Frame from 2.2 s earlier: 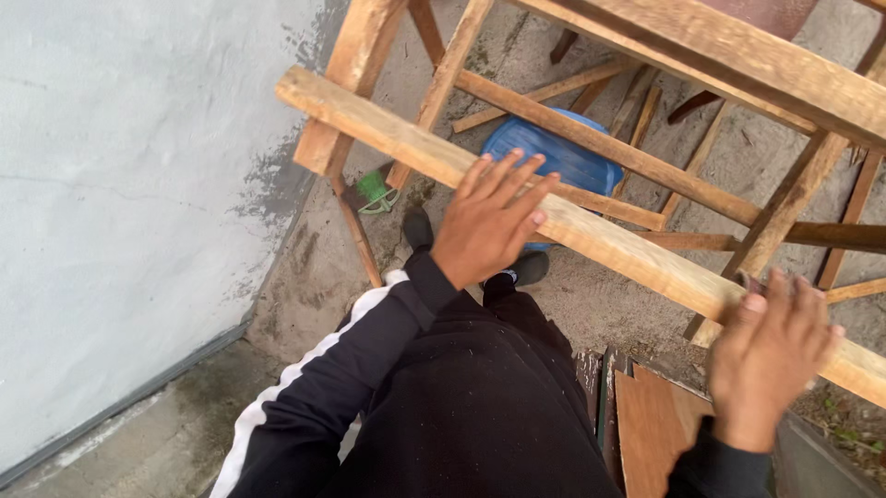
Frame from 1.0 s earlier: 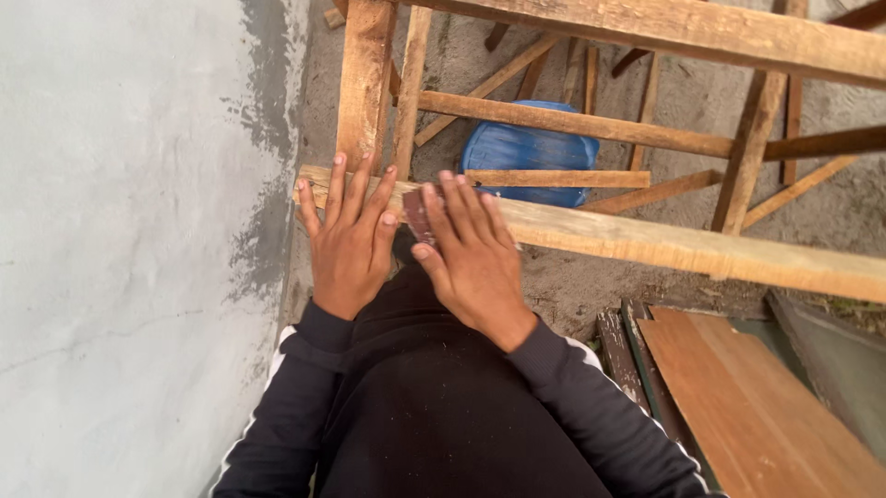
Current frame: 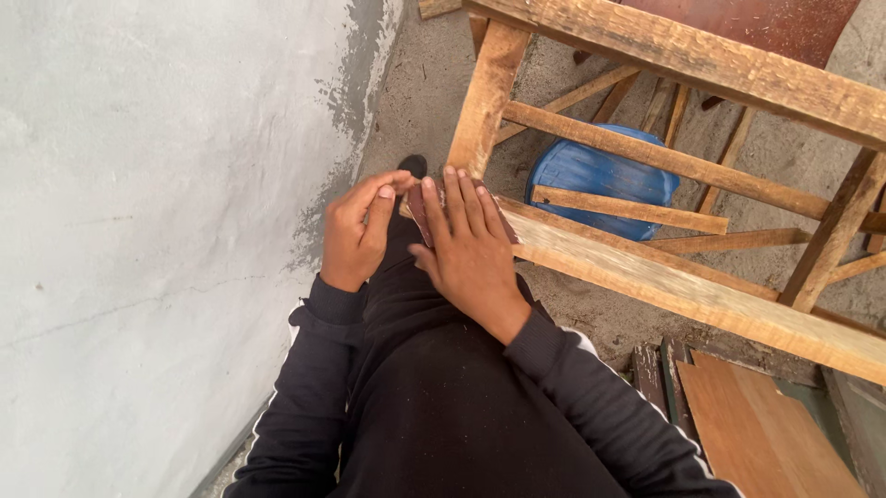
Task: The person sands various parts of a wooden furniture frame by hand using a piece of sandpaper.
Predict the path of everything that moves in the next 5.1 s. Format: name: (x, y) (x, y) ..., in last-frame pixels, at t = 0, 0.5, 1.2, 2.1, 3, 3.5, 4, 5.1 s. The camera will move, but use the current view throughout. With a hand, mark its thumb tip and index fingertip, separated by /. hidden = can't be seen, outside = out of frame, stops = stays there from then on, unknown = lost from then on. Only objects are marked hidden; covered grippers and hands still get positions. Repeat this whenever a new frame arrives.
folded reddish-brown sandpaper: (429, 212) (462, 226) (468, 156) (508, 73) outside outside outside outside
left hand: (388, 185)/(404, 172) (412, 60)/(435, 68) (526, 9)/outside outside outside outside outside outside
right hand: (414, 247)/(431, 183) (467, 221)/(459, 214) (440, 164)/(497, 155) (486, 49)/(541, 101) outside outside outside outside

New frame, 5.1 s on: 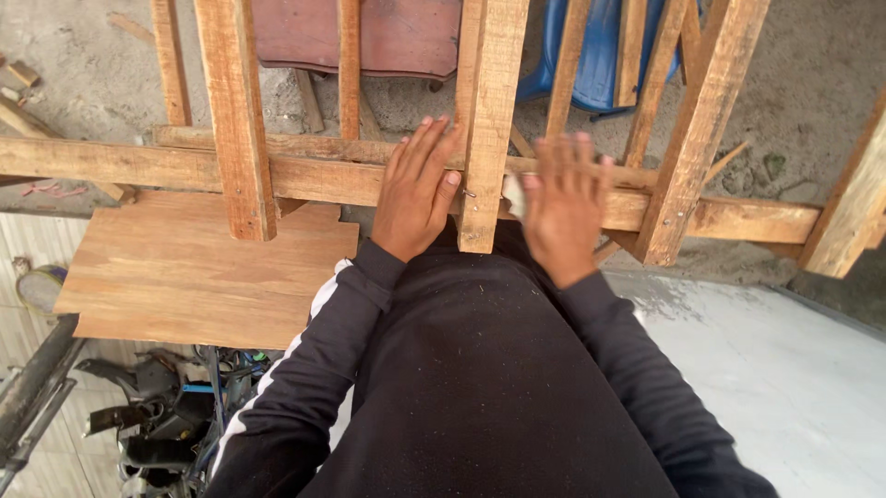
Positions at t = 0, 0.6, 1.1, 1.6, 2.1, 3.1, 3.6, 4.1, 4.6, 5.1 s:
folded reddish-brown sandpaper: (518, 195) (455, 208) (463, 216) (361, 208) (316, 192) (334, 192) (327, 192) (301, 183) (264, 174) (213, 172)
left hand: (454, 171)/(456, 125) (419, 175)/(432, 146) (354, 198)/(359, 173) (245, 135)/(240, 85) (245, 126)/(236, 74) (239, 126)/(235, 75) (200, 157)/(196, 113) (153, 141)/(164, 146) (141, 149)/(151, 144) (141, 150)/(152, 141)
right hand: (539, 180)/(552, 145) (465, 178)/(472, 125) (457, 195)/(468, 153) (369, 177)/(364, 162) (324, 156)/(346, 127) (326, 156)/(350, 147) (314, 161)/(341, 160) (297, 159)/(319, 158) (247, 121)/(276, 119) (201, 156)/(198, 110)

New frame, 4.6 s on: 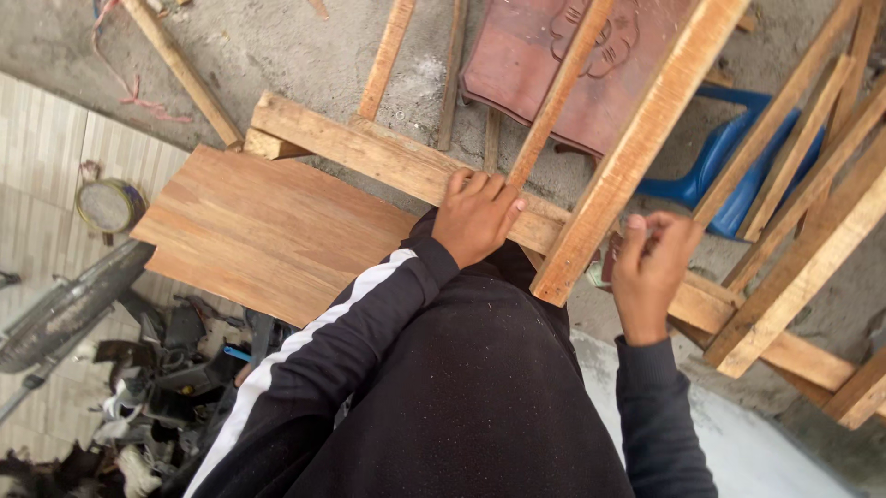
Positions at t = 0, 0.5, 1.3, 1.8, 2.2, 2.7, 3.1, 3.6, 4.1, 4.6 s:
folded reddish-brown sandpaper: (613, 260) (575, 245) (580, 240) (586, 240) (561, 245) (472, 206) (431, 187) (341, 159) (311, 152) (376, 178)
left hand: (522, 204)/(512, 195) (519, 204)/(512, 192) (515, 203)/(510, 195) (478, 209)/(482, 192) (373, 150)/(378, 134) (337, 145)/(348, 125) (285, 98)/(295, 91) (275, 105)/(281, 90) (252, 84)/(262, 60) (275, 97)/(279, 77)
right hand: (635, 220)/(648, 223) (573, 229)/(598, 196) (564, 218)/(603, 217) (587, 208)/(613, 220) (597, 228)/(595, 217) (477, 194)/(491, 155) (427, 183)/(439, 136) (333, 138)/(338, 97) (304, 135)/(304, 90) (368, 164)/(362, 115)

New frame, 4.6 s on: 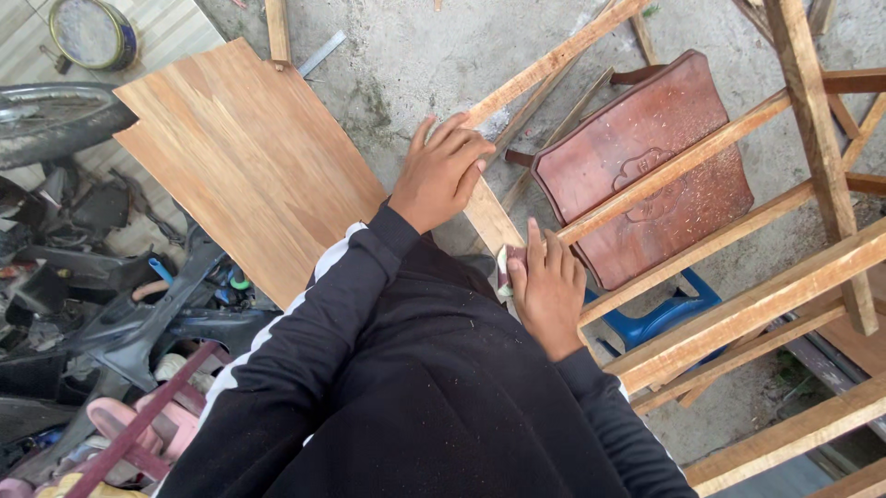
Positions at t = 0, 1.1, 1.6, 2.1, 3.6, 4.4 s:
folded reddish-brown sandpaper: (509, 270) (501, 276) (506, 269) (513, 267) (605, 391) (629, 405)
left hand: (479, 165)/(489, 149) (491, 171)/(482, 162) (481, 162)/(472, 157) (470, 237)/(472, 228) (590, 426)/(580, 390) (595, 433)/(605, 412)
right hand: (510, 255)/(529, 215) (503, 255)/(524, 213) (494, 247)/(519, 223) (505, 298)/(511, 250) (602, 411)/(606, 394) (617, 419)/(628, 411)

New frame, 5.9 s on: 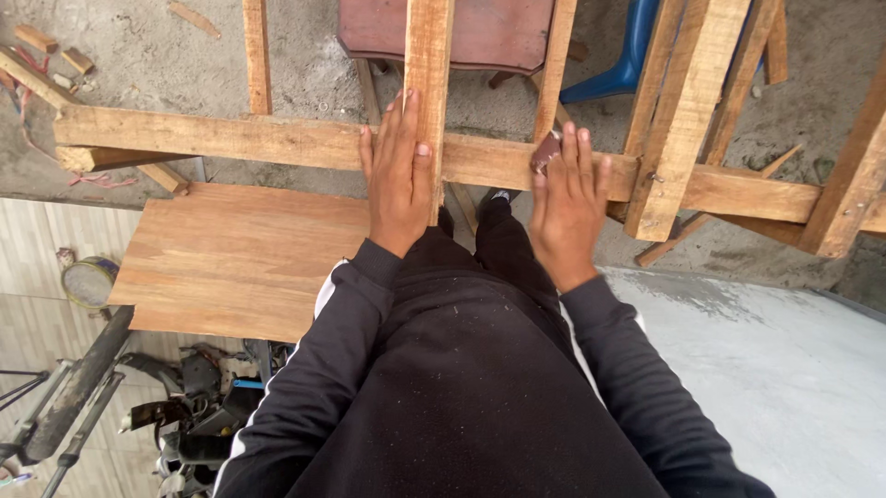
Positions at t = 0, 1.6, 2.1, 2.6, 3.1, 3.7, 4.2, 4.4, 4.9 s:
folded reddish-brown sandpaper: (547, 152) (529, 177) (532, 184) (542, 176) (637, 166) (753, 186) (711, 165) (722, 180) (699, 163)
left hand: (420, 146)/(409, 97) (406, 139)/(396, 134) unknown
right hand: (536, 175)/(551, 131) (534, 181)/(527, 178) (540, 190)/(547, 181) (554, 187)/(560, 179) (633, 179)/(635, 168) (741, 181)/(755, 187) (722, 172)/(720, 139) (724, 166)/(712, 156) (720, 161)/(707, 162)

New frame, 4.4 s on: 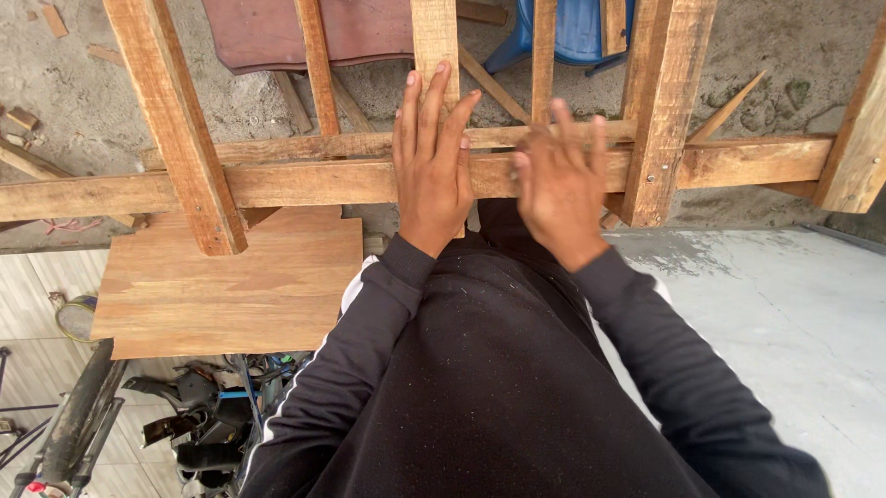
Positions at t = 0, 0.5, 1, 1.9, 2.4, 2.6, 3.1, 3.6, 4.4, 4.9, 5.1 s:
folded reddish-brown sandpaper: (521, 163) (495, 148) (481, 143) (653, 170) (699, 152) (726, 152) (733, 145) (791, 154) (846, 150) (854, 137) (864, 105)
left hand: (459, 141)/(472, 94) (460, 137)/(474, 97) (459, 139)/(472, 96) (608, 124)/(591, 127) (596, 126)/(581, 135) (597, 126)/(581, 134) (603, 119)/(584, 130) (719, 114)/(661, 93) (698, 119)/(657, 96) outside/(853, 153) outside/(849, 147)
right hand: (510, 150)/(513, 138) (506, 146)/(512, 145) (479, 148)/(490, 140) (647, 174)/(666, 162) (705, 127)/(713, 131) (730, 122)/(744, 124) (731, 118)/(747, 116) (793, 132)/(814, 115) (839, 139)/(860, 110) (864, 134)/(857, 105) (867, 99)/(860, 69)

